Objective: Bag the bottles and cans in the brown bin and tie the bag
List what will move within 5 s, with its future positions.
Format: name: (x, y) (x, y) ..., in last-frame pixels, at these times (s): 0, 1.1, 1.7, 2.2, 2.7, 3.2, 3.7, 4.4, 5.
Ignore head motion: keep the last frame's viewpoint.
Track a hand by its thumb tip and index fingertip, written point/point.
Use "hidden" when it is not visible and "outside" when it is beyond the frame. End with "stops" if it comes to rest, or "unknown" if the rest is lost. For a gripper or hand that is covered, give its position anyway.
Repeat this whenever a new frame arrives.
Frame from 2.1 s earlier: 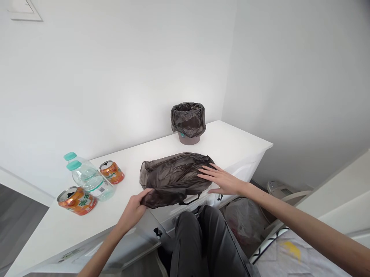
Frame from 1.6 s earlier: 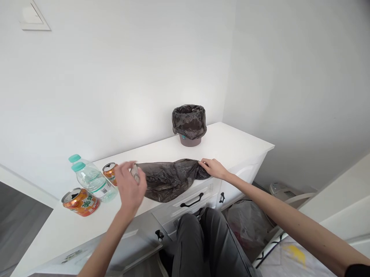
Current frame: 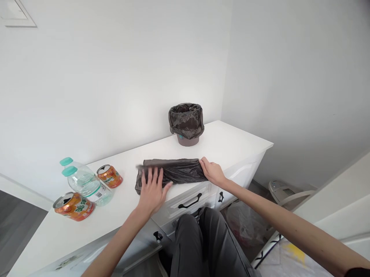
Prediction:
spare black trash bag: (172, 172) (172, 182) (168, 188) (172, 185) (169, 185) (169, 184) (172, 181) (209, 155) (208, 153)
left hand: (172, 188)/(167, 170) (171, 187)/(176, 179) (159, 205)/(161, 201) (161, 198)/(168, 195) (166, 188)/(172, 174) (166, 192)/(169, 180) (145, 190)/(146, 181) (146, 192)/(147, 185) (151, 192)/(149, 183)
right hand: (200, 162)/(201, 165) (211, 193)/(187, 187) (165, 178)/(162, 167) (181, 200)/(167, 175) (176, 181)/(165, 168) (172, 189)/(170, 177) (162, 201)/(161, 187) (207, 158)/(205, 151) (203, 158)/(203, 150)

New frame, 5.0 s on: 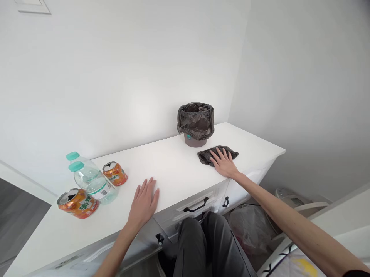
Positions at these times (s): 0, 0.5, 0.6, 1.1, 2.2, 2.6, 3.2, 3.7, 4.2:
brown plastic bin: (195, 129) (195, 129) (195, 129) (195, 129) (192, 130) (170, 149) (167, 157) stops
black bin liner bag: (195, 121) (195, 121) (195, 121) (195, 121) (191, 123) (168, 138) (165, 143) stops
left hand: (158, 192)/(156, 182) (164, 186)/(160, 175) (164, 186)/(160, 175) (163, 187)/(160, 175) (161, 188)/(158, 176) (158, 186)/(152, 173) (154, 192)/(150, 179) stops
right hand: (212, 160)/(212, 152) (205, 167)/(205, 156) (205, 167)/(205, 157) (205, 168)/(205, 158) (192, 120)/(193, 116) (177, 136)/(178, 131) (204, 165)/(200, 168) (203, 167)/(200, 171) (203, 167)/(200, 171)

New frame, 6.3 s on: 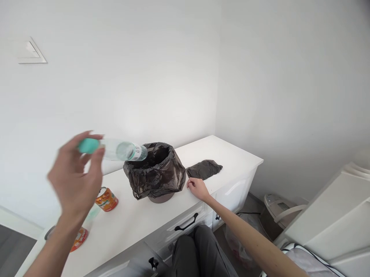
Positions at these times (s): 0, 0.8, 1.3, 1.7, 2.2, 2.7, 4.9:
clear bottle with teal cap: (117, 149) (146, 166) (143, 168) (143, 168) (143, 168) hidden hidden
clear bottle with teal cap: (91, 212) (91, 212) (91, 212) (91, 212) (64, 173) (148, 164) hidden
left hand: (80, 155)/(74, 138) (140, 161)/(144, 158) unknown

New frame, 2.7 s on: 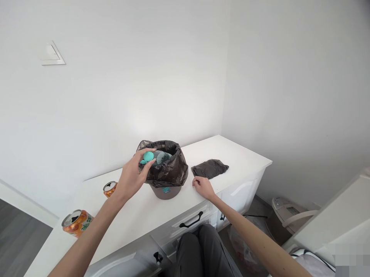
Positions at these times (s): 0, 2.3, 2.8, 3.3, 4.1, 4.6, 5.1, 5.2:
black bin liner bag: (164, 165) (164, 165) (164, 165) (164, 165) (164, 157) (161, 158) (157, 158) (157, 159)
orange soda can with green logo: (79, 223) (79, 223) (81, 225) (123, 191) (163, 158) stops
right hand: (197, 183)/(194, 187) (197, 184)/(194, 188) (197, 184)/(194, 189) (197, 183)/(194, 188) (197, 183)/(194, 187) (196, 181)/(193, 184) (174, 143)/(178, 148) (173, 147)/(179, 146)

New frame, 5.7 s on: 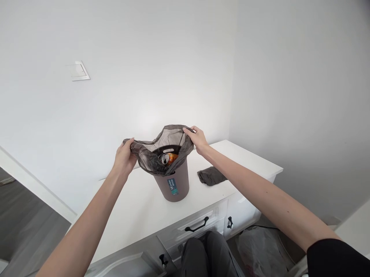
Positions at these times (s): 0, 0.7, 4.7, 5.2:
black bin liner bag: (162, 152) (168, 150) (151, 217) (146, 236)
left hand: (135, 139)/(132, 142) (144, 133)/(139, 137) (101, 177)/(91, 190) (149, 186)/(139, 191)
right hand: (183, 130)/(188, 134) (187, 130)/(189, 127) (195, 161)/(200, 176) (133, 206)/(139, 205)

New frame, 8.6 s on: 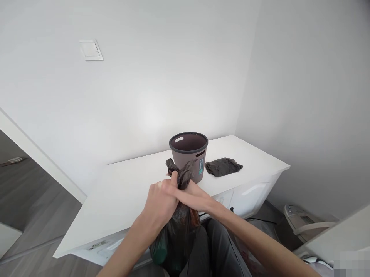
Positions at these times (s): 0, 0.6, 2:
black bin liner bag: (175, 227) (181, 216) (178, 207)
left hand: (181, 190)/(179, 190) (172, 175)/(167, 190) (158, 172)/(163, 178)

